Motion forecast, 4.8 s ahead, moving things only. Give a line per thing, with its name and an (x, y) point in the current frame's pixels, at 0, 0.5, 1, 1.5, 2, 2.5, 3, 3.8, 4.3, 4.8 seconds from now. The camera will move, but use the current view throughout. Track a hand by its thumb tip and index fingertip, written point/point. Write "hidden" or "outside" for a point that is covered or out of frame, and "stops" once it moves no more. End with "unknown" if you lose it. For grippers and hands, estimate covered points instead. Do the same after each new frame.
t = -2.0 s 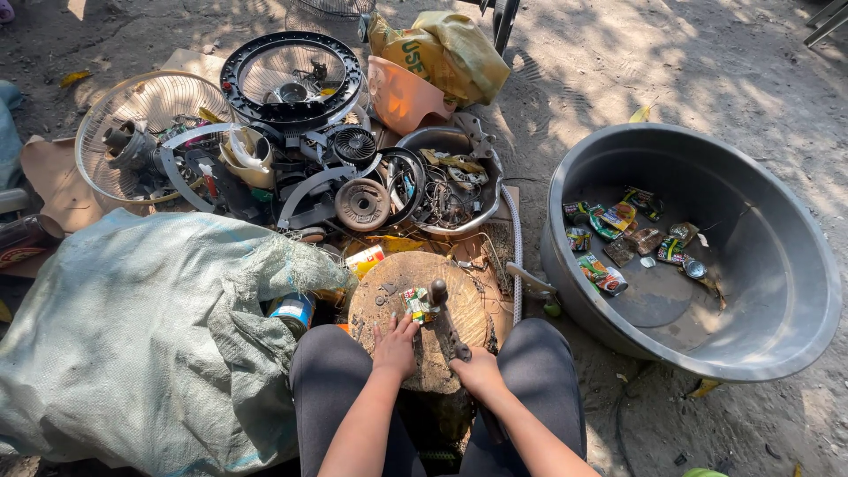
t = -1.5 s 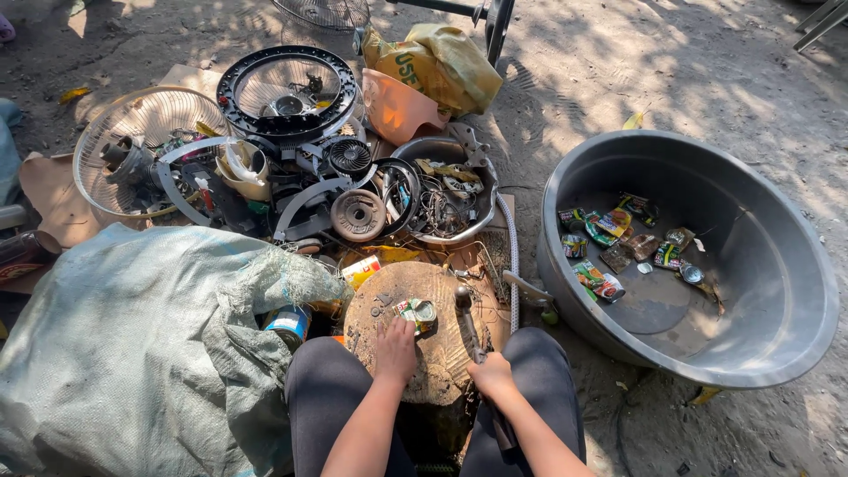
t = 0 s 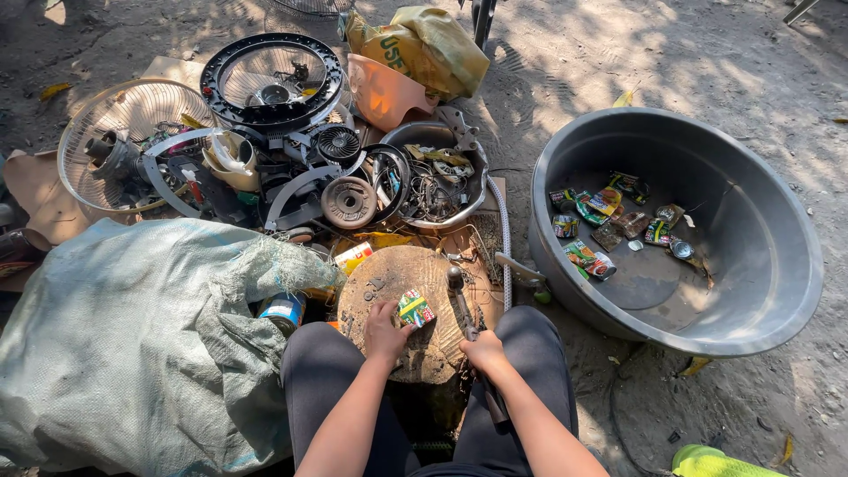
ball-peen hammer: (470, 331) (462, 339) (465, 348) (464, 350) (445, 340) (451, 323) (449, 337) (458, 337) (449, 348) (447, 346)
left hand: (414, 330)/(398, 306) (408, 315)/(403, 315) (423, 329)/(414, 293) (399, 318)/(393, 321) stops
right hand: (464, 348)/(468, 353) (458, 358)/(463, 365) (459, 367)/(464, 374) (460, 369)/(464, 376) (442, 356)/(448, 365) (440, 340)/(448, 346) (447, 358)/(453, 366) (451, 356)/(455, 363) (449, 369)/(458, 376) (445, 365)/(450, 371)

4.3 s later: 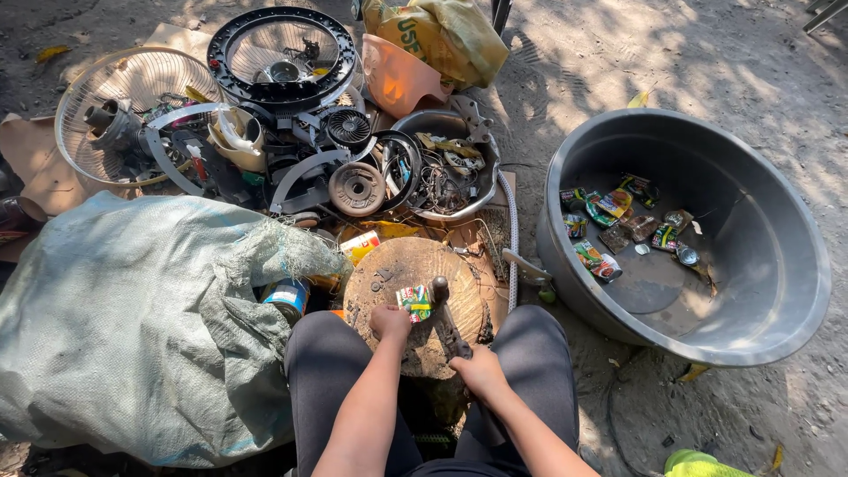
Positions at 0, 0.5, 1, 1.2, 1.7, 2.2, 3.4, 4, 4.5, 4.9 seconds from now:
ball-peen hammer: (457, 343) (455, 341) (464, 335) (468, 337) (465, 340) (466, 344) (452, 314) (459, 326) (455, 335) (476, 329)
crushed tin can with green, yellow and red label: (415, 303) (415, 302) (417, 300) (410, 298) (403, 291) (413, 297) stops
left hand: (404, 314)/(402, 315) (405, 311)/(404, 313) (399, 311)/(402, 309) (388, 289)/(376, 267) (395, 310)/(390, 302) (399, 302)/(392, 300) (393, 304)/(391, 301) (392, 304)/(391, 302) (391, 304)/(390, 306) (414, 307)/(387, 313)
right hand: (456, 365)/(466, 372) (452, 360)/(457, 367) (464, 355)/(472, 362) (465, 355)/(471, 364) (461, 358)/(467, 366) (461, 360)/(470, 368) (441, 327)/(450, 336) (452, 345)/(458, 352) (454, 355)/(460, 364) (465, 343)/(474, 347)

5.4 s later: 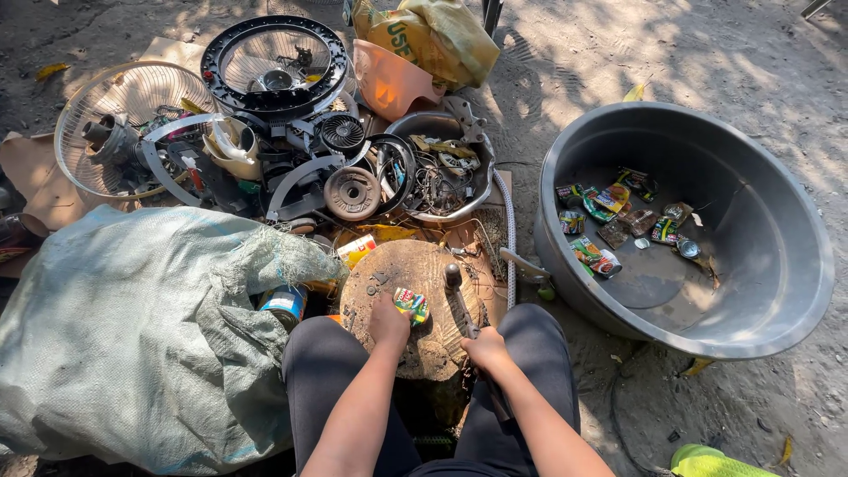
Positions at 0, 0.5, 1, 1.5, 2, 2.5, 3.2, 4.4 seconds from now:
ball-peen hammer: (470, 330) (469, 329) (458, 319) (460, 326) (448, 326) (458, 320) (451, 335) (449, 338)
left hand: (410, 314)/(393, 304) (399, 303)/(394, 298) stops
right hand: (460, 344)/(471, 346) (463, 346)/(468, 349) (448, 334)/(459, 342) (454, 345)/(459, 350) (442, 339)/(450, 344) (447, 332)/(453, 338) (447, 351)/(451, 355) (447, 355)/(449, 357)

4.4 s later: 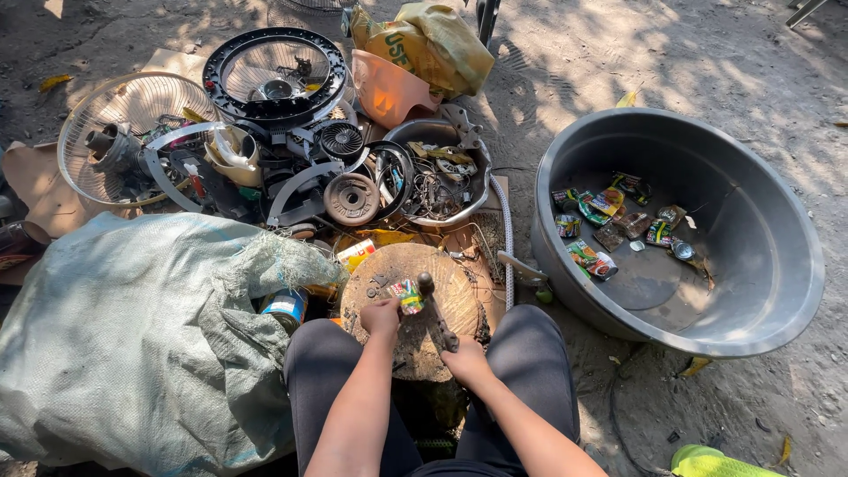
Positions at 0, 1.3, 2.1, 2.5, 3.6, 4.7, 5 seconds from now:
ball-peen hammer: (448, 338) (460, 336) (451, 319) (447, 326) (467, 326) (446, 341) (447, 335)
left hand: (398, 301)/(394, 301) (409, 329)/(396, 317) (413, 337)/(403, 316) (402, 341)/(402, 316) stops
right hand: (446, 354)/(449, 357) (456, 353)/(462, 356) (440, 335)/(450, 341) (441, 347)/(449, 352) (462, 345)/(469, 353) (441, 355)/(446, 357) (441, 356)/(451, 358)

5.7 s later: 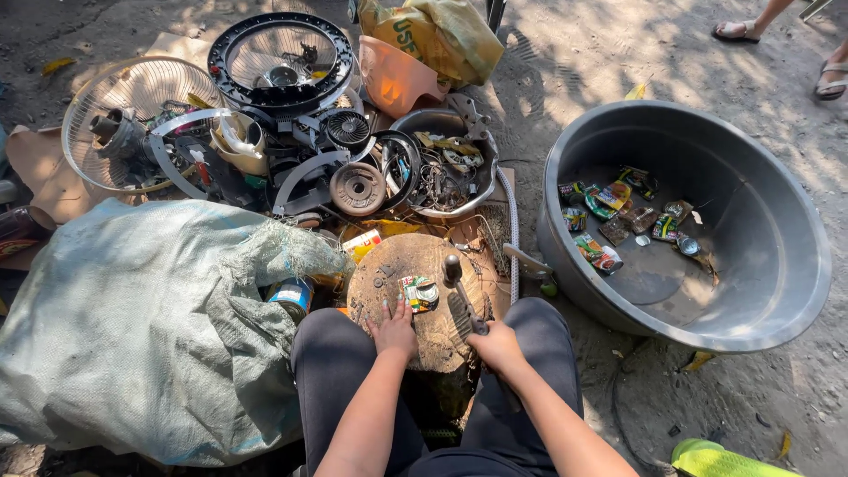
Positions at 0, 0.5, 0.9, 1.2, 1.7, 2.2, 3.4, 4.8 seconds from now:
ball-peen hammer: (476, 323) (462, 338) (475, 308) (456, 326) (462, 320) (478, 310) (457, 308) (457, 308)
crushed tin can with green, yellow and red label: (420, 293) (417, 292) (419, 293) (419, 294) (418, 291) (417, 291) (415, 298) (425, 320)
left hand: (404, 336)/(407, 306) (402, 333)/(407, 305) (404, 333)/(407, 307) (406, 336)/(407, 306) (406, 335)/(406, 306) (406, 334)/(406, 304) (401, 339)/(403, 309) (417, 316)/(413, 308)
right hand: (470, 341)/(475, 345) (464, 357)/(471, 364) (466, 327)/(475, 332) (452, 344)/(458, 348) (456, 336)/(461, 339) (472, 329)/(476, 334) (453, 321)/(464, 327) (444, 322)/(440, 306)

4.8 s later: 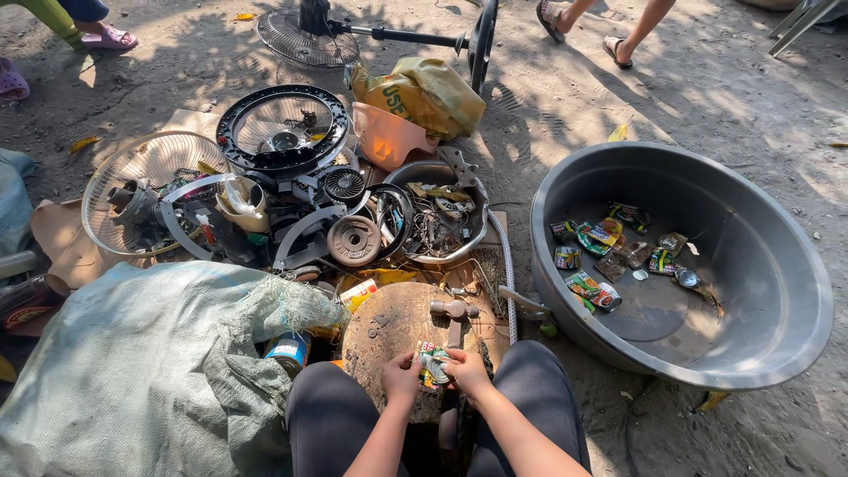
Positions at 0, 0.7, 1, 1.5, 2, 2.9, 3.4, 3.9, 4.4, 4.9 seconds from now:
crushed tin can with green, yellow and red label: (432, 364) (597, 233) stops
left hand: (419, 363)/(414, 355) (456, 351)/(458, 343) (448, 349)/(452, 342) (417, 346)/(413, 339) (340, 334)/(334, 326) (261, 318)/(263, 322) (257, 317)/(261, 315) (270, 321)/(273, 325) (269, 328)/(272, 330) (258, 318)/(263, 323)
right hand: (446, 368)/(442, 351) (536, 301)/(541, 291) (461, 342)/(461, 329) (433, 355)/(430, 331) (396, 365)/(390, 336) (381, 372)/(381, 330) (373, 363)/(371, 320) (381, 364)/(379, 320) stops

